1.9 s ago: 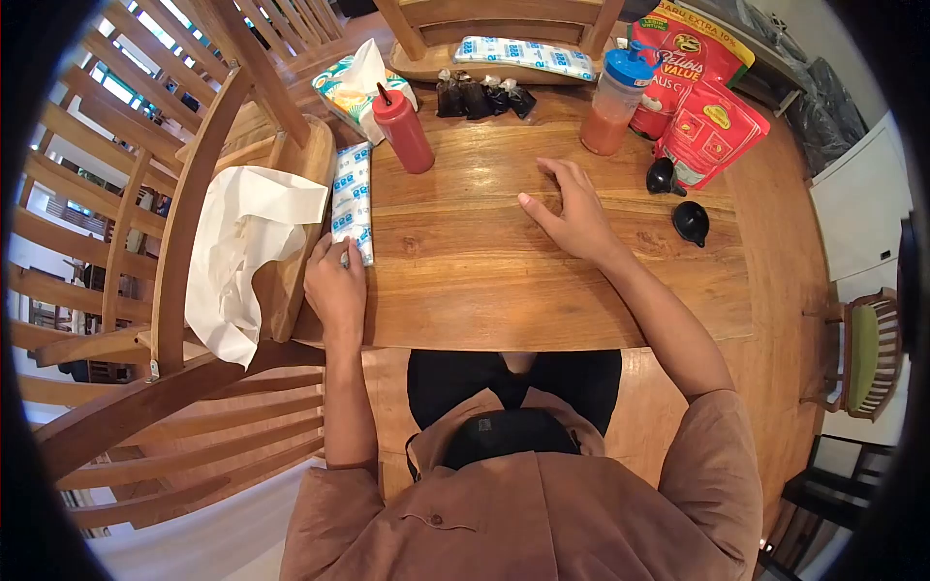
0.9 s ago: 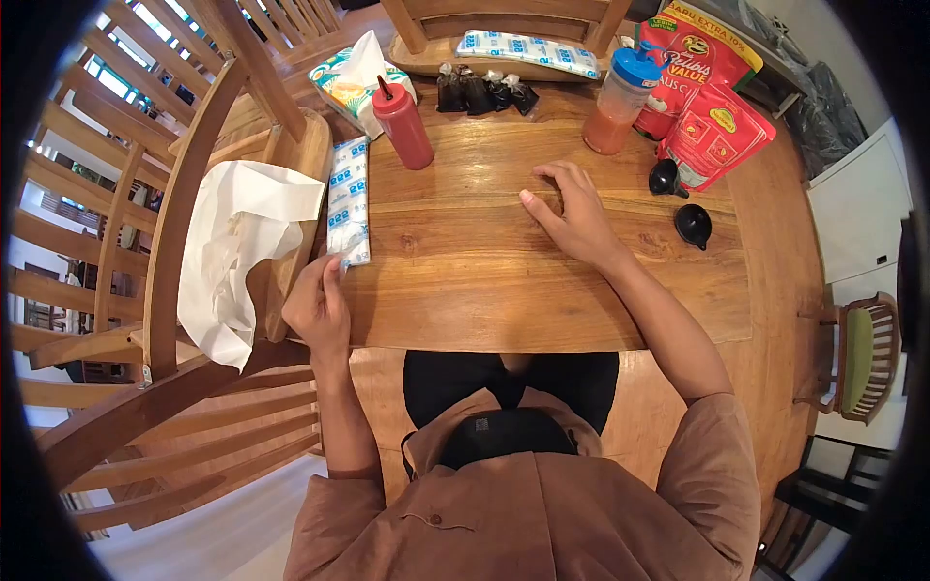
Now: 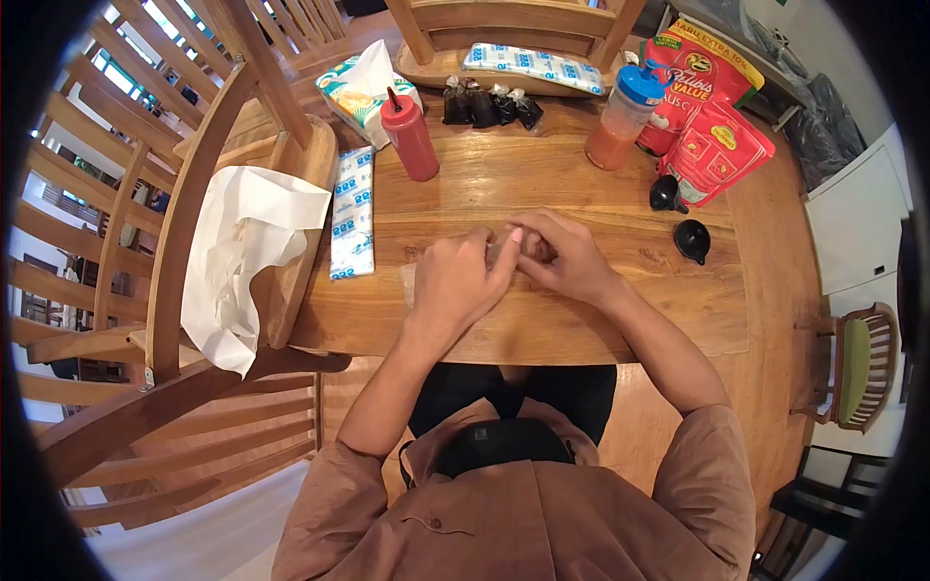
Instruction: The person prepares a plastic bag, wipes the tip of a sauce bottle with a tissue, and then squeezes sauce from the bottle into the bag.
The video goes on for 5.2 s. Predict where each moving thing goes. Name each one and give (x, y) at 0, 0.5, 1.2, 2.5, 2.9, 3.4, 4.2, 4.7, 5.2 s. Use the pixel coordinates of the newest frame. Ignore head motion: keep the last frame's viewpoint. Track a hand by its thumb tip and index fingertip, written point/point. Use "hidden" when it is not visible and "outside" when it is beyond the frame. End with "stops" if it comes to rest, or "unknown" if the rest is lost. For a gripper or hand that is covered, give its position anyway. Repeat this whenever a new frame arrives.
clear plastic bag: (487, 253) (500, 227) (517, 207) (504, 233) stops
blue and white pack of plastic bags: (535, 64) (535, 64) (535, 64) (535, 64) (549, 69) (544, 23) (513, 92) (522, 126) (472, 253)
left hand: (518, 234)/(488, 247) (498, 234)/(486, 232) (463, 224)/(457, 220) (512, 149)/(509, 117) (540, 74)/(539, 54) (530, 31)/(527, 22) (499, 94)/(504, 76) (508, 132)/(518, 112) (493, 281)/(470, 189)
right hand: (514, 258)/(512, 214) (537, 224)/(533, 220) (566, 181)/(566, 184) (555, 196)/(569, 188) (551, 196)/(568, 188) (552, 200)/(564, 186) (556, 192)/(571, 189) (582, 161)/(579, 127) (529, 213)/(514, 190)

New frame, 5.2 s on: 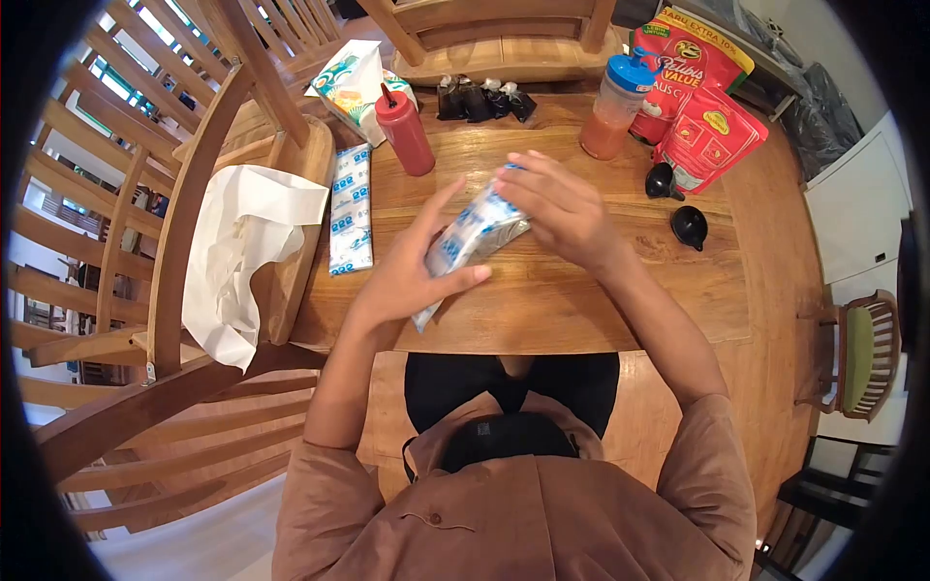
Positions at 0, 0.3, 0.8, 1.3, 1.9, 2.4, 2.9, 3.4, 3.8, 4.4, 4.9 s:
blue and white pack of plastic bags: (350, 209) (350, 209) (348, 198) (344, 194) (348, 229) stops
blue and white pack of plastic bags: (468, 243) (363, 275) (320, 299) (342, 302) (365, 231) (363, 252) stops
bunch of small dark sauce bags: (484, 102) (484, 102) (484, 102) (484, 102) (484, 102) (484, 102) (508, 100) (497, 97) (495, 100) (495, 98) (476, 95)
left hand: (488, 268)/(463, 179) (385, 300)/(354, 251) (342, 319)/(304, 289) (365, 327)/(328, 297) (364, 280)/(301, 251) (359, 282)/(324, 267) (483, 59)/(472, 39) (475, 76)/(462, 73) (455, 73)/(436, 64) (459, 77)/(437, 65) (455, 81)/(446, 79)
right hand: (523, 201)/(506, 178) (437, 230)/(431, 175) (359, 263)/(351, 234) (347, 241)/(360, 232) (356, 281)/(367, 266) (464, 128)/(478, 119) (509, 105)/(543, 76) (509, 102)/(539, 74) (511, 101)/(538, 76) (505, 107)/(520, 76) (470, 91)/(456, 75)

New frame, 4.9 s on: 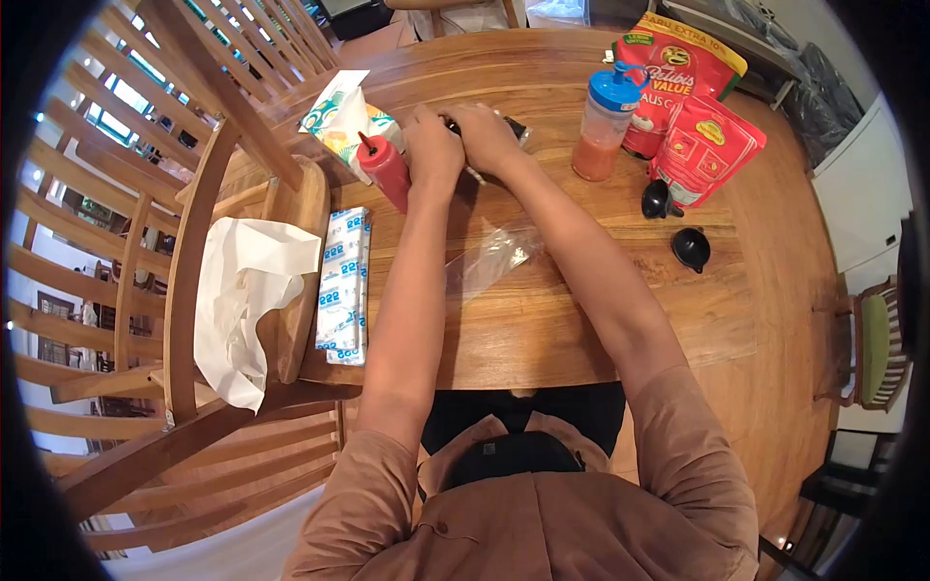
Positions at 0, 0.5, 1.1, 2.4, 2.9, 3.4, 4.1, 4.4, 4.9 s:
bunch of small dark sauce bags: (458, 129) (458, 137) (449, 140) (447, 146) (444, 146) (439, 141) (444, 135) (444, 134) (452, 130)
teal and orange tissue pack: (347, 128) (347, 128) (347, 128) (347, 128) (464, 88) (457, 84) stops
left hand: (438, 114)/(429, 113) (444, 130)/(420, 97) (462, 179)/(438, 153) (424, 123)/(404, 123) (431, 80)/(418, 74) (404, 106)/(394, 104) (430, 123)/(413, 120) (434, 125)/(405, 119) (438, 136)/(404, 126)
right hand: (454, 123)/(438, 108) (444, 131)/(437, 111) (446, 131)/(445, 124) (443, 126)/(444, 122) (443, 129)/(445, 123) (433, 117)/(437, 114) (434, 109)/(442, 102) (435, 102)/(447, 97) (489, 111)/(493, 89)

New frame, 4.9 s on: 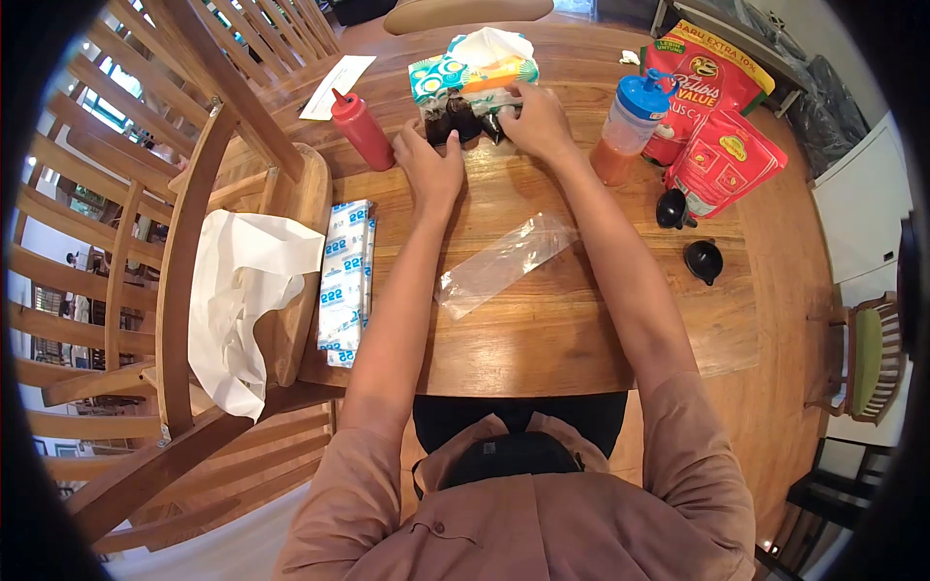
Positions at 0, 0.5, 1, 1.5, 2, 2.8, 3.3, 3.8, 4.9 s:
left hand: (451, 129)/(415, 117) (501, 124)/(486, 137) (504, 126)/(487, 130) (493, 132)/(489, 134) (494, 129)/(486, 122) (494, 125)/(482, 130) (494, 128)/(483, 134) (493, 129)/(484, 133) (506, 306)/(492, 265)
right hand: (506, 106)/(511, 84) (518, 113)/(527, 95) (521, 94)/(538, 78) (480, 106)/(484, 94) (492, 105)/(495, 100) (522, 97)/(536, 83) (501, 96)/(514, 85) (507, 98)/(525, 90) (504, 131)/(526, 103)

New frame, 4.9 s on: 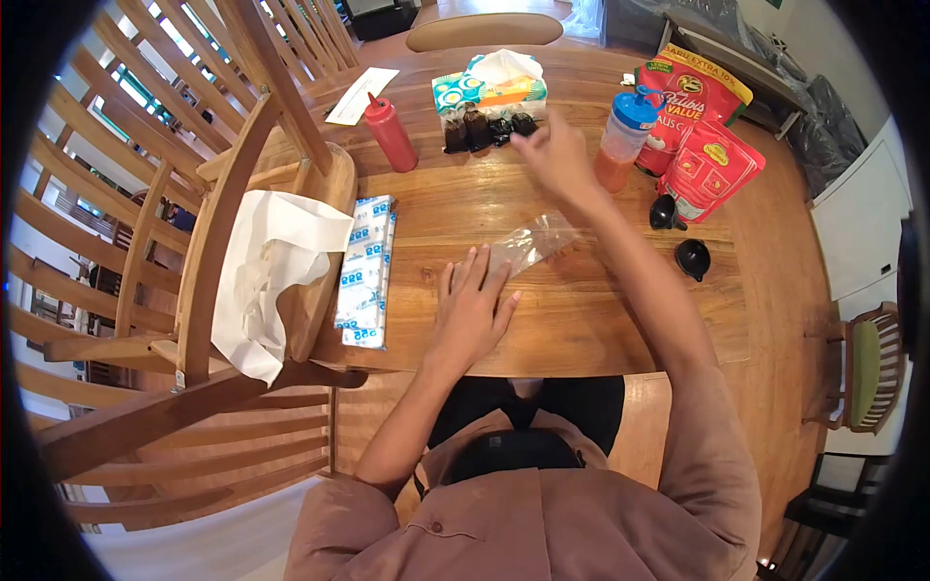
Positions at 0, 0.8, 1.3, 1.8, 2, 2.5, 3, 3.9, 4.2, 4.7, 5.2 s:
clear plastic bag: (526, 248) (518, 245) (527, 276) (532, 261) (534, 260) (518, 285) stops
red squeeze sauce bottle: (391, 134) (391, 134) (391, 134) (391, 134) (391, 134) (384, 126) (434, 158) (459, 194) (469, 208) (472, 214) (486, 230)
white tissue: (504, 67) (496, 53) (504, 49) (503, 39) (484, 37) (440, 160) (476, 153) (476, 204) (497, 196) (499, 195) (476, 194)
left hand: (514, 290)/(502, 253) (503, 283)/(492, 251) (499, 278)/(489, 262) (537, 292)/(530, 260) (533, 291)/(525, 257) (396, 125)/(351, 113) (464, 162)/(435, 137) (495, 219)/(490, 195) (494, 221)/(489, 190) (494, 230)/(492, 197) (490, 229)/(488, 179)
right hand: (516, 138)/(535, 116) (503, 27)/(506, 21) (511, 14)/(514, 9) outside outside (466, 132)/(477, 132) (523, 105)/(508, 97) (471, 181)/(464, 171) (485, 181)/(474, 175) (498, 179)/(480, 162) (485, 190)/(482, 173)

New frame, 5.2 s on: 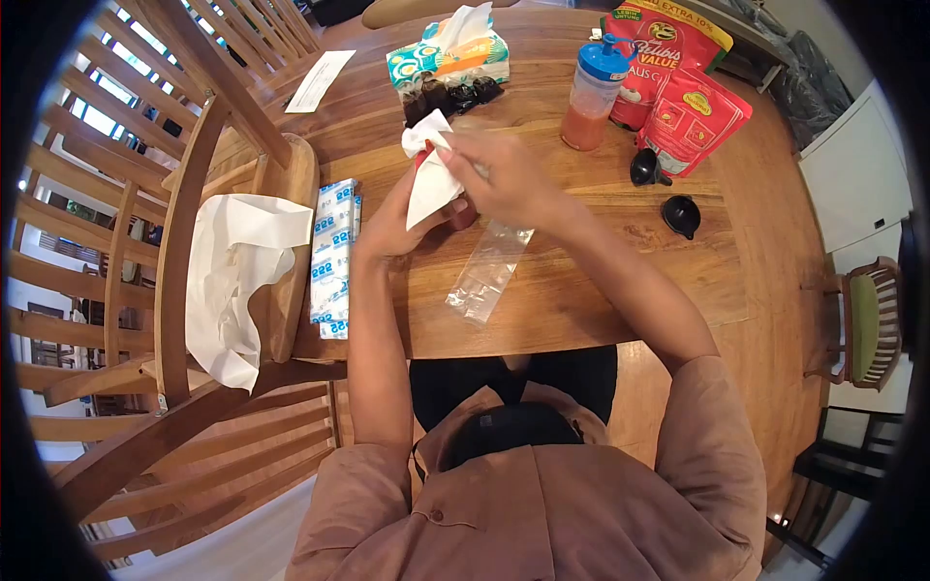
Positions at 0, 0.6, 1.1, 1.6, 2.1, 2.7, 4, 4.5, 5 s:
red squeeze sauce bottle: (452, 203) (438, 183) (451, 207) (446, 193) (436, 212) (394, 166) (376, 141) stops
white tissue: (432, 167) (451, 153) (424, 163) (466, 127) (421, 171) (470, 151) (462, 223) (280, 264) (259, 248)
left hand: (455, 202)/(448, 149) (462, 201)/(439, 145) (462, 206)/(458, 184) (467, 212)/(450, 158) (457, 211)/(448, 171) (417, 166)/(390, 137) (457, 225)/(463, 213) (291, 265)/(279, 259) (252, 239)/(245, 236)
right hand: (440, 161)/(436, 144) (451, 159)/(464, 142) (430, 155)/(418, 143) (476, 100)/(448, 104) (437, 182)/(437, 168) (467, 156)/(471, 141) (462, 202)/(453, 194) (416, 267)/(397, 212) (288, 231)/(283, 197)

